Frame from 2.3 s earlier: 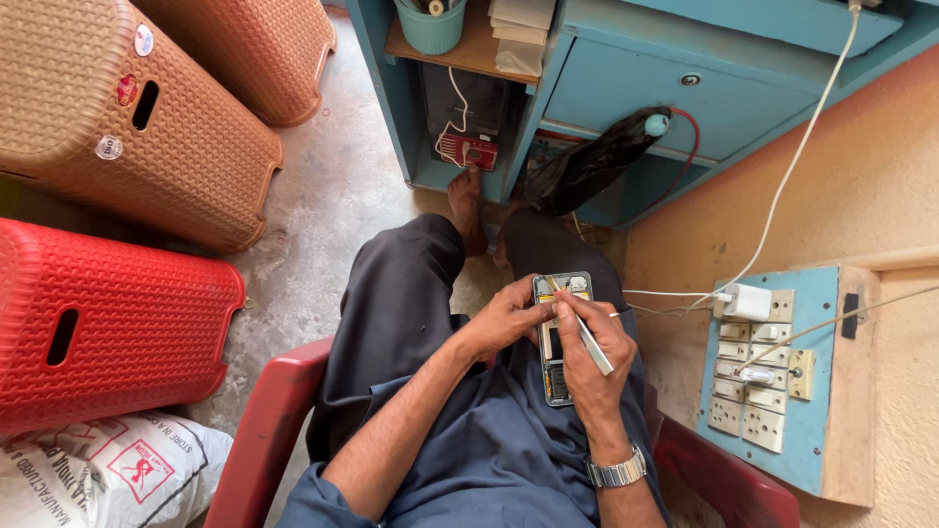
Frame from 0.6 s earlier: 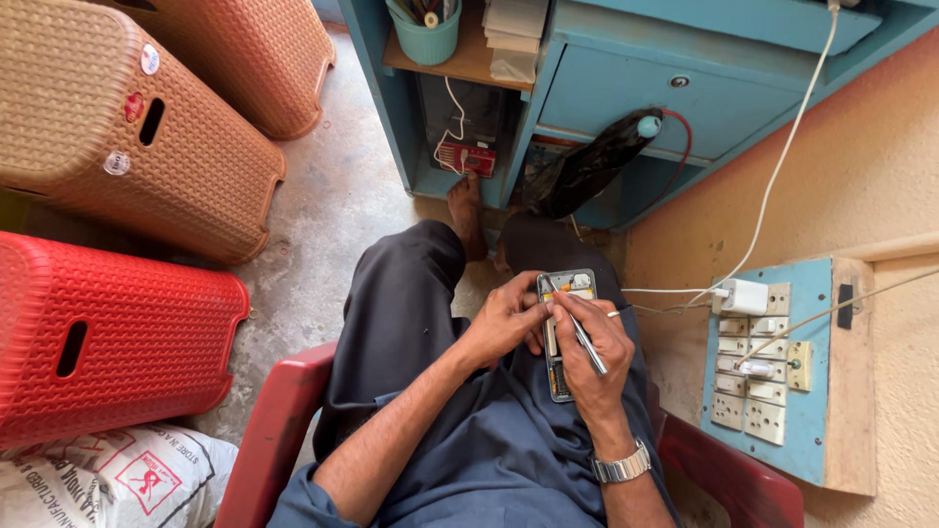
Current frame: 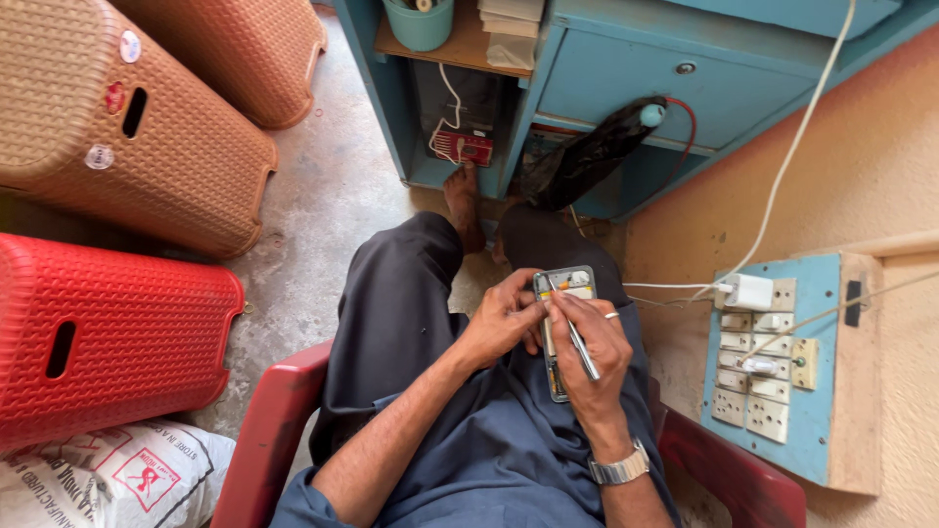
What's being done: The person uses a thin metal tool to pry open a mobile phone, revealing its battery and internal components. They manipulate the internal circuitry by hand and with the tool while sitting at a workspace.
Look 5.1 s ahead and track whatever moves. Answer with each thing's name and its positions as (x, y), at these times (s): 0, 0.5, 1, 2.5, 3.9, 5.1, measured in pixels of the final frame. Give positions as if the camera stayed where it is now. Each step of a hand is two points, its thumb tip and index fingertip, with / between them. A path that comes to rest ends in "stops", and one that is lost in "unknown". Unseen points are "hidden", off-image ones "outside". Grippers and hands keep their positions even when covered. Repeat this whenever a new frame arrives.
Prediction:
thin metal pry tool: (574, 334) (570, 338) (569, 336) (577, 334) (615, 322) (619, 327)
left hand: (548, 302)/(550, 279) (543, 302)/(548, 277) (543, 300)/(547, 276) (548, 302)/(547, 278) (565, 307)/(565, 275) (548, 333)/(555, 283)
right hand: (554, 309)/(557, 293) (550, 313)/(552, 297) (551, 310)/(554, 294) (559, 308)/(558, 295) (599, 301)/(599, 283) (597, 299)/(598, 284)

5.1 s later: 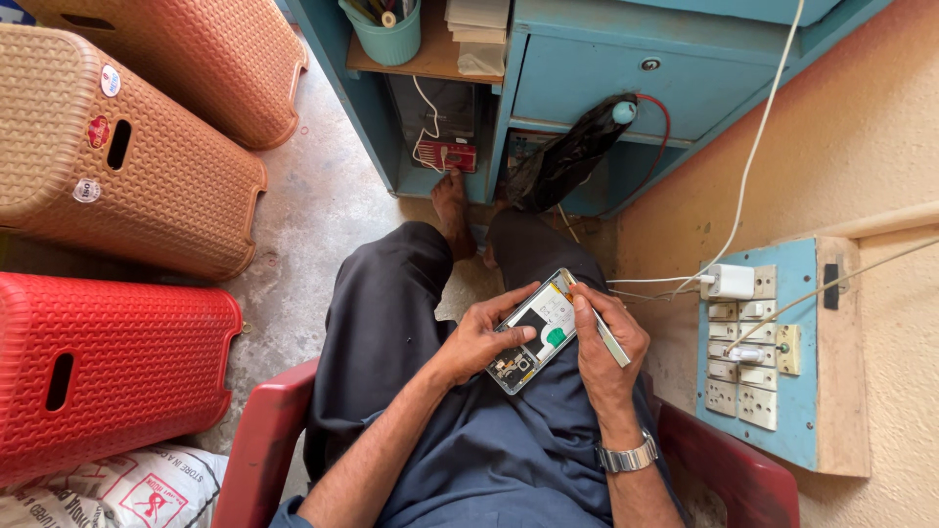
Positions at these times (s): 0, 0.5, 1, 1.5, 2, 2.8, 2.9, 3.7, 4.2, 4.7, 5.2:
opened mobile phone: (537, 331) (538, 334) (535, 333) (536, 331) (537, 331) (531, 330) (530, 329) (525, 330) (526, 329) (525, 329) (512, 322)
left hand: (533, 336)/(539, 286) (537, 337)/(542, 280) (536, 336)/(540, 281) (535, 335)/(540, 279) (533, 336)/(538, 280) (530, 334)/(534, 277) (529, 334)/(534, 277) (525, 336)/(532, 278) (526, 333)/(532, 277) (525, 336)/(533, 277) (513, 329)/(536, 277)

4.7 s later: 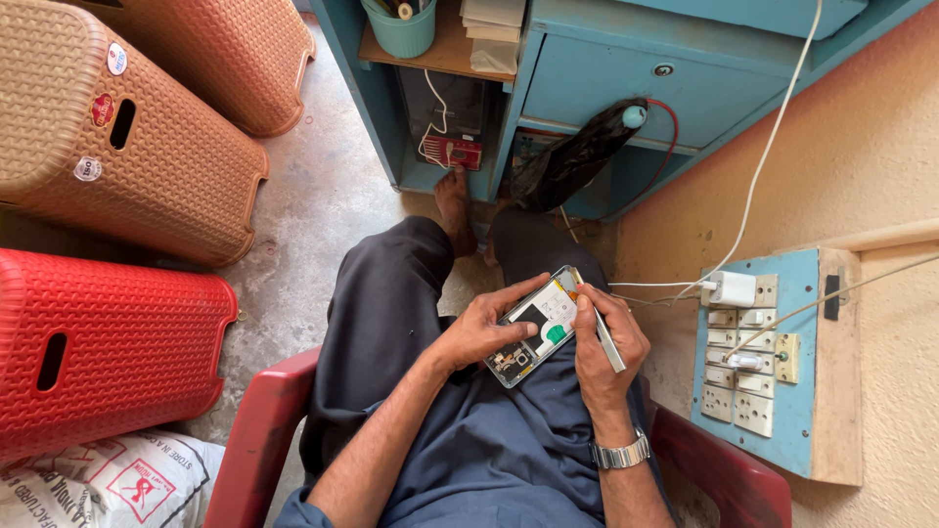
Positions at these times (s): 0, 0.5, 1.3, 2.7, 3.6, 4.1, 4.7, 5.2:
opened mobile phone: (534, 327) (521, 319) (524, 309) stops
left hand: (534, 333)/(544, 275) (522, 326)/(546, 275) (523, 296)/(522, 279) (521, 294)/(520, 278) (519, 295)/(519, 280) (518, 295)/(519, 280) stops
right hand: (582, 299)/(584, 284) (579, 299)/(581, 285) (581, 300)/(581, 286) (582, 296)/(580, 285) (571, 294)/(572, 284) (572, 296)/(573, 282) (562, 292)/(562, 283) (575, 287)/(575, 275)

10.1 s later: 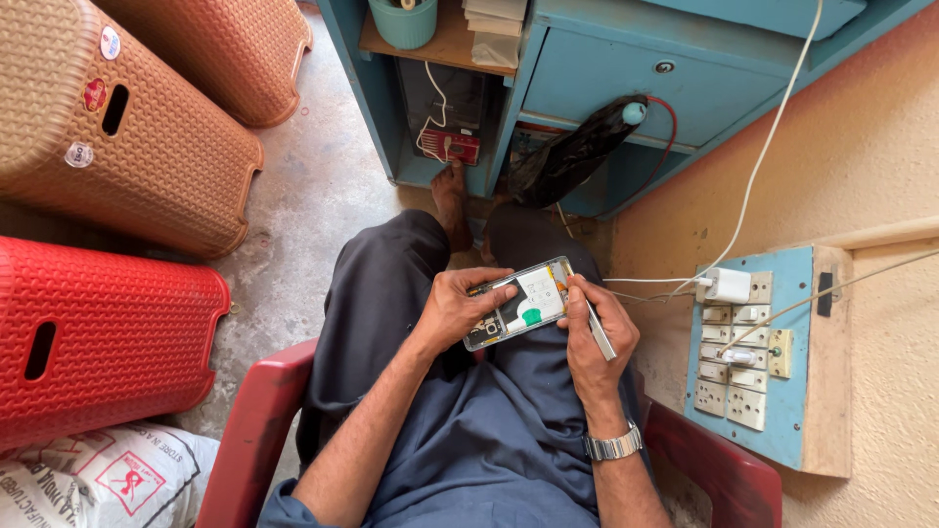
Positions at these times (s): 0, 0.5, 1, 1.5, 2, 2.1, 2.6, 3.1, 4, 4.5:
opened mobile phone: (519, 304) (522, 302) (520, 303) (520, 303) (518, 304) (518, 304) (517, 302) (516, 303) (491, 315) (489, 318)

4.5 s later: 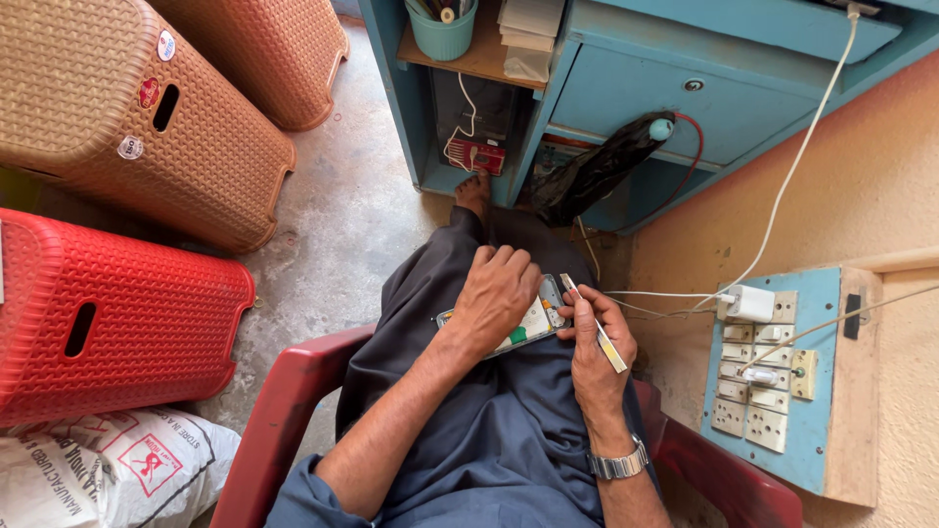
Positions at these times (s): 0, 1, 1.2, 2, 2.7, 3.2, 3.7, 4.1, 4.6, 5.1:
opened mobile phone: (506, 320) (509, 318) (510, 318) (520, 338) stops
thin metal pry tool: (596, 324) (597, 322) (593, 328) (573, 333) (572, 330) (565, 331) (572, 329) stops
left hand: (538, 279)/(529, 280) (546, 247)/(539, 242) (518, 245)/(503, 244) (540, 312)/(535, 286) stops
right hand: (580, 301)/(577, 286) (583, 300)/(580, 285) (574, 302)/(574, 288) (552, 304)/(557, 292) (551, 302)/(554, 290) (548, 304)/(553, 292) (556, 300)/(560, 288) stops

